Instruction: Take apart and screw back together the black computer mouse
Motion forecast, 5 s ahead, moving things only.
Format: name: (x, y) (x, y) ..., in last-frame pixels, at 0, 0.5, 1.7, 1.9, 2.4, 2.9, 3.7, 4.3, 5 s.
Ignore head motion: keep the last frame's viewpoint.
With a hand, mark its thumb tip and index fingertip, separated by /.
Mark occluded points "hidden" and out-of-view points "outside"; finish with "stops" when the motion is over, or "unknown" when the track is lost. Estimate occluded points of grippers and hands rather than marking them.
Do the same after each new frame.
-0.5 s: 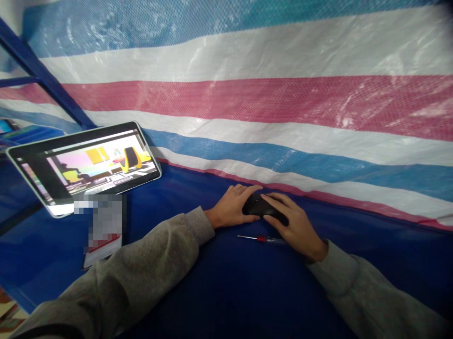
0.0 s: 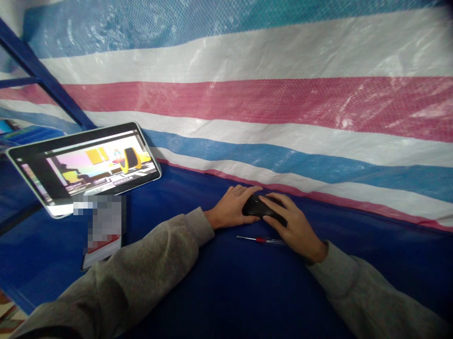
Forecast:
small screwdriver with clear blue and red handle: (264, 241) (264, 241) (264, 241) (264, 241) (296, 212) (295, 205) (276, 194) (278, 191) (277, 187)
left hand: (260, 221)/(262, 190) (260, 220)/(262, 190) (263, 216)/(269, 199) (262, 214)/(267, 196) (262, 214)/(266, 198) (264, 217)/(269, 199) (259, 207)/(257, 204) (255, 200)/(255, 199) (253, 195)/(255, 193)
right hand: (266, 215)/(259, 198) (266, 215)/(261, 197) (284, 199)/(278, 197) (281, 241)/(280, 236) (301, 205)/(299, 206) (301, 194)/(302, 199) (288, 187)/(285, 191) (290, 184)/(285, 185) (291, 184)/(286, 183)

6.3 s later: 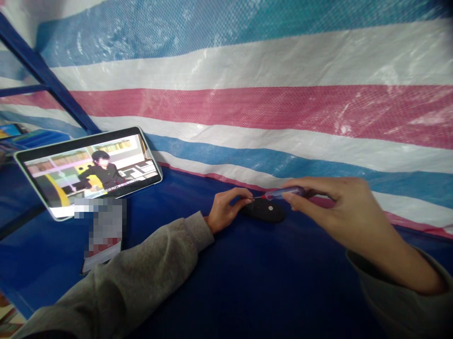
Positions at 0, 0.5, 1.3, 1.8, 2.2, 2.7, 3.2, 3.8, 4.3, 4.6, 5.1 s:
small screwdriver with clear blue and red handle: (275, 195) (288, 186) (293, 193) (295, 197) (294, 195) (294, 196) (293, 196) (292, 194) (294, 197) stops
left hand: (251, 200)/(251, 199) (259, 210)/(261, 199) (265, 221)/(268, 205) stops
right hand: (287, 193)/(280, 190) (297, 180)/(294, 183) (295, 181)/(297, 187) (294, 182)/(292, 184) (290, 184)/(287, 182) (293, 183)/(289, 179) (288, 184)/(285, 177) (290, 185)/(283, 176) (292, 184)/(291, 187) (285, 185)/(286, 182) (296, 188)/(286, 171)

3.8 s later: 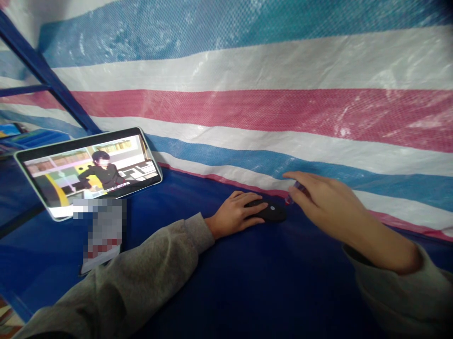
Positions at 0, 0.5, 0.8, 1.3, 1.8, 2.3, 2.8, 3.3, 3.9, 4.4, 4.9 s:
right hand: (290, 187)/(283, 178) (292, 186)/(290, 188) (285, 186)/(286, 184) (296, 190)/(285, 173) (292, 189)/(280, 176) (285, 189)/(282, 175) (298, 189)/(286, 182) (289, 188)/(284, 180) (283, 190)/(286, 185) (292, 187)/(288, 191) (284, 189)/(283, 186)

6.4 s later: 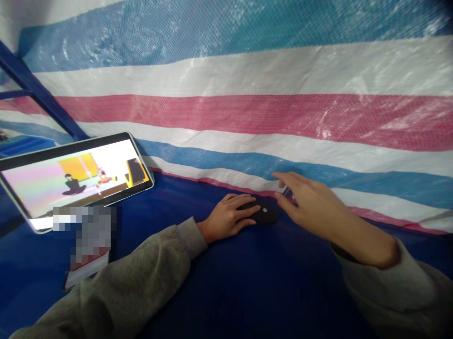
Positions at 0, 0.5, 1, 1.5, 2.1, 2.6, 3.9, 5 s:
right hand: (279, 190)/(272, 174) (284, 192)/(272, 174) (281, 189)/(275, 174) (274, 191)/(273, 174) (282, 186)/(272, 164) (276, 188)/(271, 173) (284, 193)/(272, 184) (273, 193)/(272, 184)

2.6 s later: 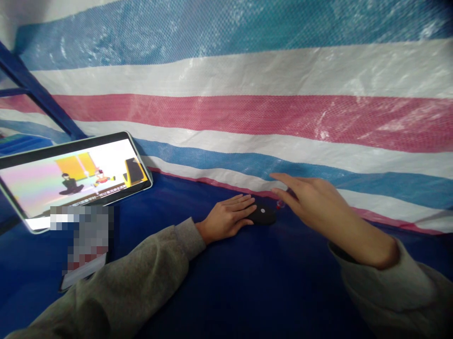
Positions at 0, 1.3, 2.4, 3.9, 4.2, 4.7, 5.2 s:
right hand: (274, 188)/(270, 174) (282, 194)/(270, 185) (272, 194)/(270, 184) (275, 190)/(271, 180) (276, 188)/(269, 178) (278, 186)/(274, 176) (278, 189)/(272, 179)

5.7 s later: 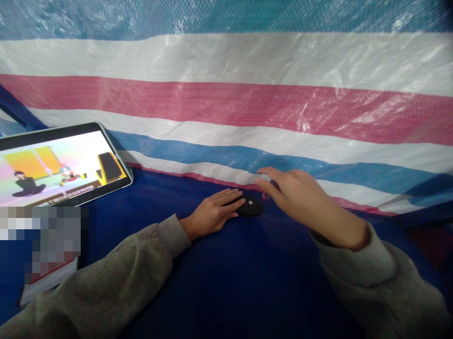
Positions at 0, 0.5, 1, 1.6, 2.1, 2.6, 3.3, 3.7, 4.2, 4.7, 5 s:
right hand: (259, 181)/(257, 173) (259, 181)/(266, 184) (261, 183)/(256, 183) (258, 180)/(258, 179) (264, 179)/(257, 172) (262, 181)/(256, 171) (263, 181)/(256, 172) (260, 184)/(256, 176) (263, 183)/(257, 174) (265, 180)/(261, 176) (267, 183)/(258, 172)

